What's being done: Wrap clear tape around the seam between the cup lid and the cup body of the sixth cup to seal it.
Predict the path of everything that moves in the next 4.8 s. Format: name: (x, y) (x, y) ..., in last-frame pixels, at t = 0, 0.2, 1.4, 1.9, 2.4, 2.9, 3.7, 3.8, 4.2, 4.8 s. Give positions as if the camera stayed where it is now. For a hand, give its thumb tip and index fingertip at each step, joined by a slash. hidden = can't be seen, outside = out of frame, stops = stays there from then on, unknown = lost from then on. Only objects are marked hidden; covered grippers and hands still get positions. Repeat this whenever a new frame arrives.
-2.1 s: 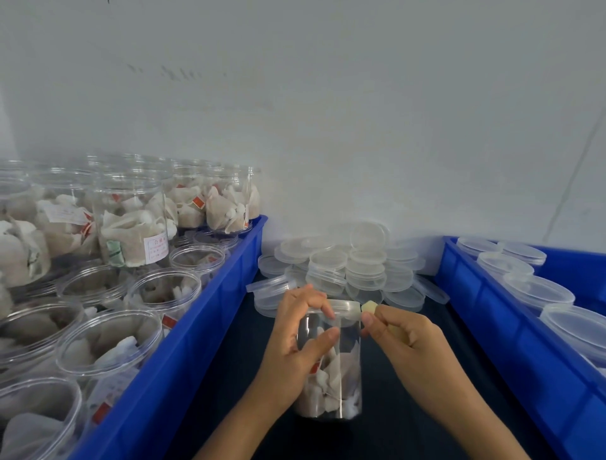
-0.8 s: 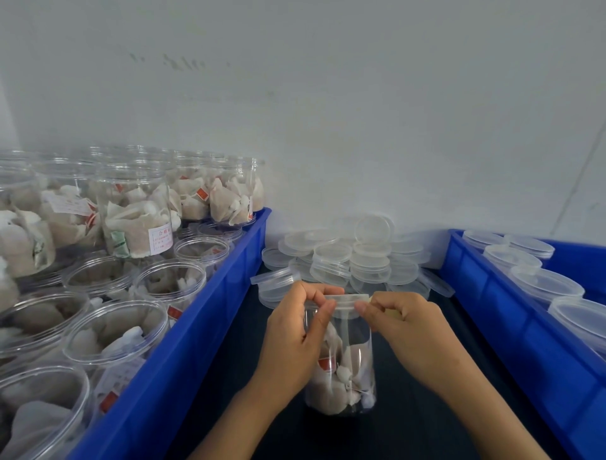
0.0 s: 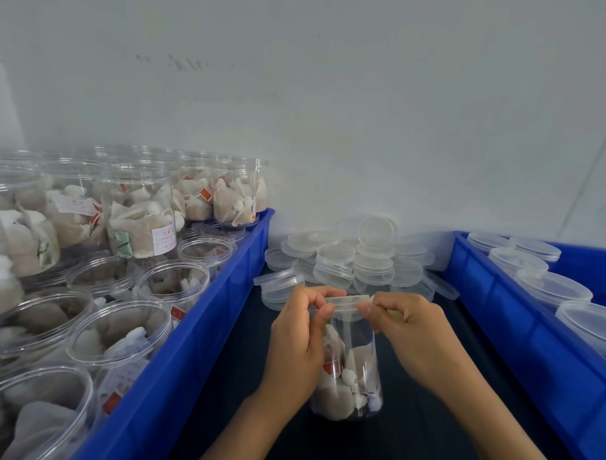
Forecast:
lidded clear plastic cup with white bags: (346, 359) (347, 361) (345, 363) (338, 361) (339, 369) (342, 376) (339, 366) stops
roll of clear tape: (395, 316) (395, 315) (391, 318) (394, 309) (399, 316) (405, 331) (392, 337) (393, 337) (404, 329) (410, 338)
left hand: (333, 300)/(334, 307) (331, 296)/(331, 308) (368, 313)/(325, 292) (362, 326)/(335, 291) (354, 335)/(341, 305) (353, 337)/(347, 312) (311, 300)/(311, 307) (347, 315)/(326, 301) (364, 318)/(312, 302) (376, 329)/(331, 299)
right hand: (356, 299)/(364, 326) (357, 297)/(364, 326) (356, 305)/(368, 339) (364, 307)/(387, 346) (372, 316)/(389, 337) (366, 328)/(382, 337) (358, 315)/(371, 339) (361, 312)/(372, 338) (361, 309)/(368, 337) (383, 321)/(376, 338)

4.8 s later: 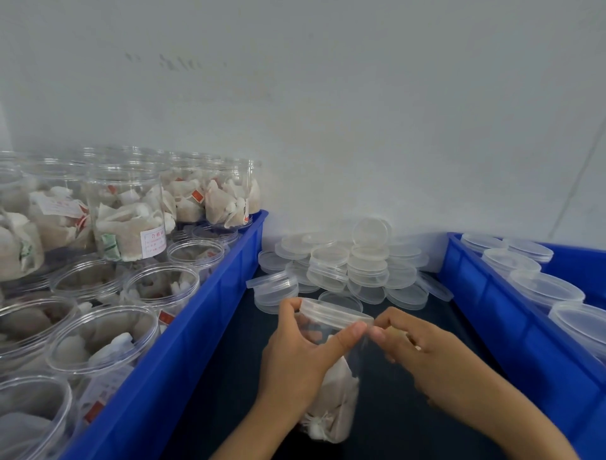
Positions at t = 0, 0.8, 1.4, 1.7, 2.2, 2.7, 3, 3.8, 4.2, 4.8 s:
lidded clear plastic cup with white bags: (331, 372) (324, 370) (318, 368) (318, 367) (319, 363) (321, 359) (320, 359) (313, 356) (315, 360) (322, 368)
roll of clear tape: (402, 341) (412, 371) (397, 366) (390, 360) (383, 363) (373, 358) (371, 360) (406, 396) (407, 378) (402, 364)
left hand: (367, 333)/(324, 302) (345, 329)/(323, 306) (334, 324)/(320, 301) (337, 318)/(315, 308) (304, 302)/(317, 310) (357, 334)/(314, 299) (364, 339)/(310, 296) (346, 342)/(316, 300) (341, 349)/(322, 303) (347, 349)/(336, 306)
right hand: (375, 324)/(369, 342) (371, 328)/(369, 357) (355, 323)/(350, 345) (355, 318)/(357, 349) (351, 327)/(355, 341) (369, 351)/(355, 338) (361, 342)/(356, 345) (365, 349)/(363, 381) (361, 339)/(372, 377) (376, 337)/(357, 354)

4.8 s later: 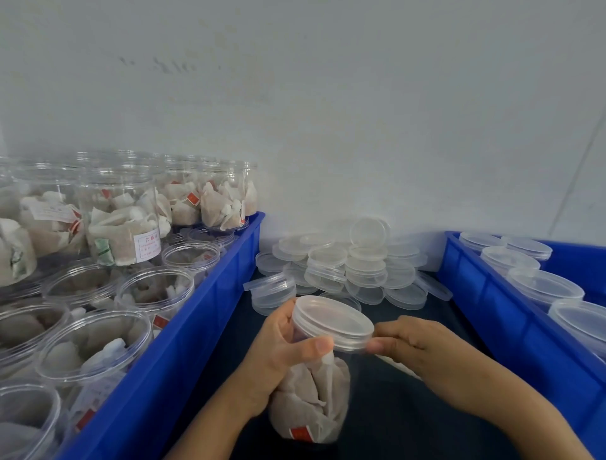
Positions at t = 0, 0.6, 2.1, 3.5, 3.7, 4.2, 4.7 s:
lidded clear plastic cup with white bags: (318, 371) (323, 373) (320, 387) (308, 377) (309, 378) (317, 373) (321, 368)
roll of clear tape: (400, 366) (388, 368) hidden hidden hidden (372, 362) (373, 372)
left hand: (343, 352)/(333, 308) (323, 314)/(332, 307) (340, 367)/(329, 309) (340, 342)/(315, 304) (327, 343)/(316, 306) (336, 346)/(320, 301) (354, 346)/(322, 277)
right hand: (372, 339)/(354, 356) (355, 334)/(336, 317) (358, 337)/(344, 300) (355, 327)/(349, 335) (355, 327)/(345, 317) (356, 328)/(344, 322) (351, 328)/(354, 327)

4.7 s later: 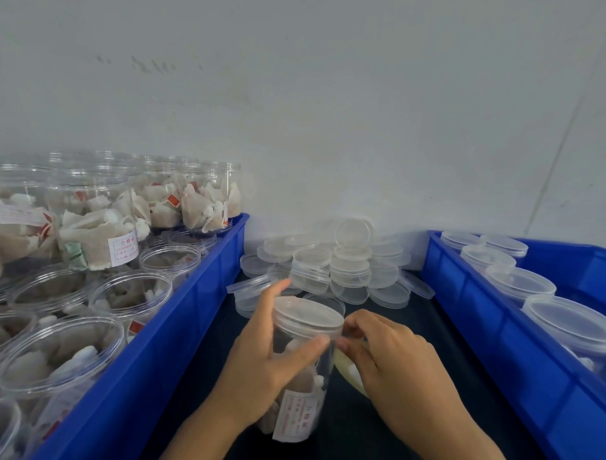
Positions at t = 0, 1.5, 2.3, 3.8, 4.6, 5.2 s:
lidded clear plastic cup with white bags: (299, 370) (290, 379) (291, 387) (285, 389) (291, 395) (291, 401)
roll of clear tape: (352, 372) (369, 372) (373, 380) (347, 361) (385, 372) (414, 381)
left hand: (330, 346)/(302, 278) (313, 341)/(297, 304) (310, 349)/(307, 308) (340, 349)/(297, 300) (339, 327)/(296, 293) (335, 323)/(295, 296)
right hand: (330, 328)/(334, 328) (339, 339)/(328, 348) (331, 340)/(326, 349) (332, 343)/(335, 356) (332, 324)/(336, 341) (335, 312)/(335, 326)

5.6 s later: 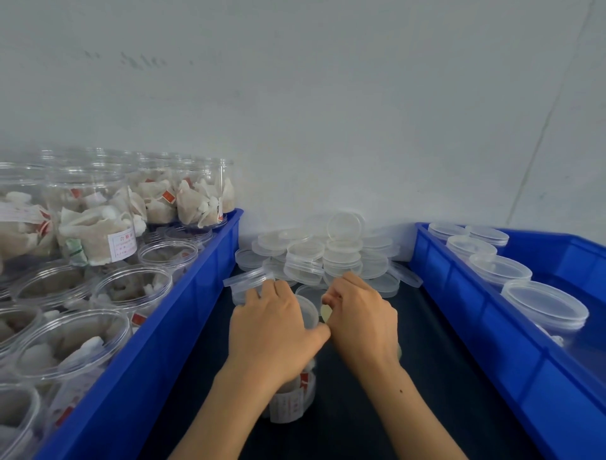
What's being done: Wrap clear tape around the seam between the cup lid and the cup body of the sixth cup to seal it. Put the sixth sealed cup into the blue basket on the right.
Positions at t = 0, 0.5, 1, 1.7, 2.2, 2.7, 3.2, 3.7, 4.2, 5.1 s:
lidded clear plastic cup with white bags: (289, 377) (294, 389) (297, 376) (295, 371) (300, 364) (295, 346) (320, 333) (447, 234) (560, 202) (510, 267)
roll of clear tape: (360, 334) (370, 319) (350, 305) (379, 346) (376, 346) stops
left hand: (327, 311)/(292, 289) (338, 327)/(305, 299) (336, 315)/(302, 291) (335, 308)/(299, 287) (337, 305)/(307, 286) (295, 354)/(284, 272) (328, 369)/(323, 299) (465, 263)/(413, 219) (558, 221)/(521, 207) (511, 255)/(503, 243)
right hand: (335, 293)/(331, 304) (357, 273)/(350, 275) (344, 285)/(334, 263) (337, 334)/(337, 319) (332, 339)/(334, 325) (321, 326)/(343, 276) (299, 340)/(333, 288) (406, 226)/(471, 174) (523, 198)/(580, 172) (499, 269)/(513, 259)

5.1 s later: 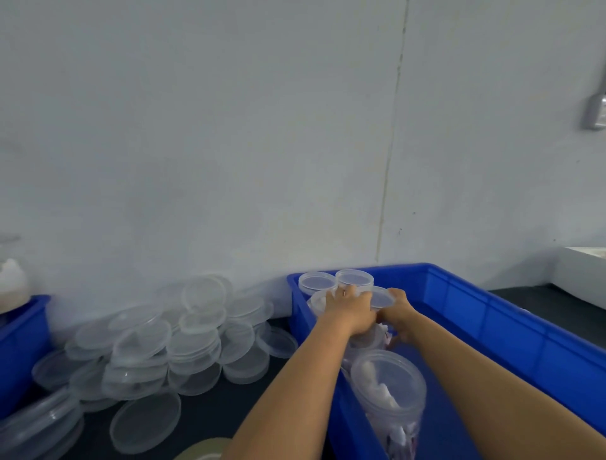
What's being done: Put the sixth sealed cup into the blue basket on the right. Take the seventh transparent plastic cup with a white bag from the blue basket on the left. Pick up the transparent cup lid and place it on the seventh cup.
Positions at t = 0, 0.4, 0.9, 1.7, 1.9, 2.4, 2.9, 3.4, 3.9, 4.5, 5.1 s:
open clear plastic cup with white bags: outside outside outside outside outside outside outside (35, 385) outside outside outside
left hand: (371, 306)/(366, 291) (370, 306)/(362, 300) (232, 381)/(235, 370) outside outside outside outside outside/(3, 405) outside outside outside/(38, 451)
right hand: (365, 322)/(378, 305) (383, 302)/(400, 282) (232, 349)/(206, 352) outside outside outside outside outside/(51, 379) outside (128, 425)/(186, 371) (112, 424)/(163, 361)

